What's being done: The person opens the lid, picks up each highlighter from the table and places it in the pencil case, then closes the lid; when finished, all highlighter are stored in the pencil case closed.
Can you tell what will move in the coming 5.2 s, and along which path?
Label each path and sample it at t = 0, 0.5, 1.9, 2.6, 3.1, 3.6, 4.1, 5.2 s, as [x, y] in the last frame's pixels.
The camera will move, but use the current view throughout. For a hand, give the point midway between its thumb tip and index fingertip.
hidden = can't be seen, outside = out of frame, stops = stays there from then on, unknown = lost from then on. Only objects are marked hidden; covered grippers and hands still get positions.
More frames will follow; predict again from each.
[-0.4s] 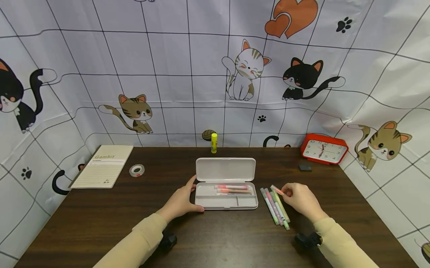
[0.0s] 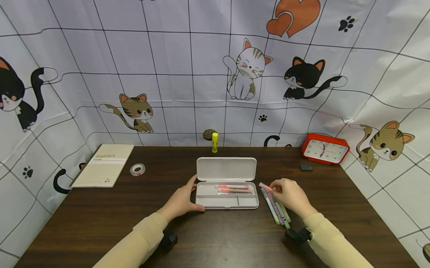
peach highlighter: [276, 192] [260, 190] [234, 186] stops
right hand: [269, 190] [253, 189] [233, 188] [251, 189] [267, 191] [276, 196] [276, 197] [281, 197]

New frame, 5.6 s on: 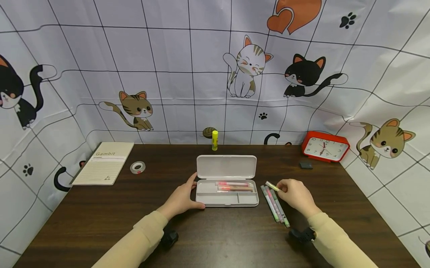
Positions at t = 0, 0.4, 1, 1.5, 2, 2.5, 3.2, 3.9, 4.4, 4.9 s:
yellow highlighter: [282, 192] [272, 190] [256, 187] [242, 185] [236, 184] stops
right hand: [275, 190] [264, 188] [248, 185] [235, 184] [233, 184] [243, 184] [261, 188] [272, 194] [274, 195] [277, 198]

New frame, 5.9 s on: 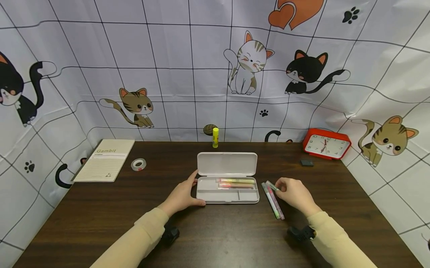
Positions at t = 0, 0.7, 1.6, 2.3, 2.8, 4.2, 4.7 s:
green highlighter: [282, 193] [261, 186] [235, 188] [221, 194] [221, 199] stops
right hand: [273, 190] [251, 185] [226, 187] [216, 188] [227, 188] [251, 188] [264, 190]

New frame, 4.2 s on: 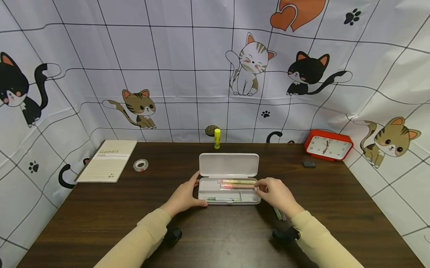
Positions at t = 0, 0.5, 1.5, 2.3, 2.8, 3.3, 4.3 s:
pink highlighter: [277, 202] [277, 202] [283, 201] [283, 196] [270, 191] [255, 189] [229, 192]
right hand: [252, 189] [266, 191] [274, 194] [275, 192] [262, 189] [249, 188] [221, 190]

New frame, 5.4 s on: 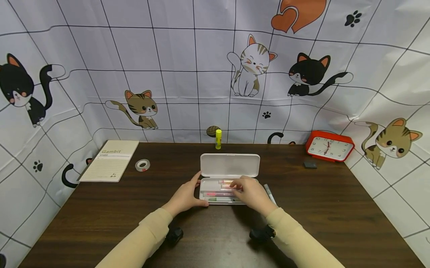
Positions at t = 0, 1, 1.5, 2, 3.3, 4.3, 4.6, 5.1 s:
mint green highlighter: [273, 199] [273, 199] [273, 199] [275, 200] [275, 196] [258, 193] [252, 192] [237, 193]
right hand: [230, 189] [256, 191] [265, 192] [267, 194] [269, 193] [253, 191] [246, 191] [233, 193]

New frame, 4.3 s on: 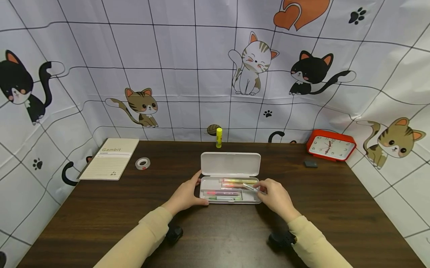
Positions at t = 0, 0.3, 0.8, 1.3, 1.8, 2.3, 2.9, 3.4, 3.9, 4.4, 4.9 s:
mint green highlighter: [259, 192] [253, 192] [237, 193] [226, 193] [220, 194] stops
right hand: [253, 190] [246, 190] [234, 192] [220, 192] [214, 192] [220, 190] [232, 187] [245, 185] [256, 183] [257, 179] [256, 176]

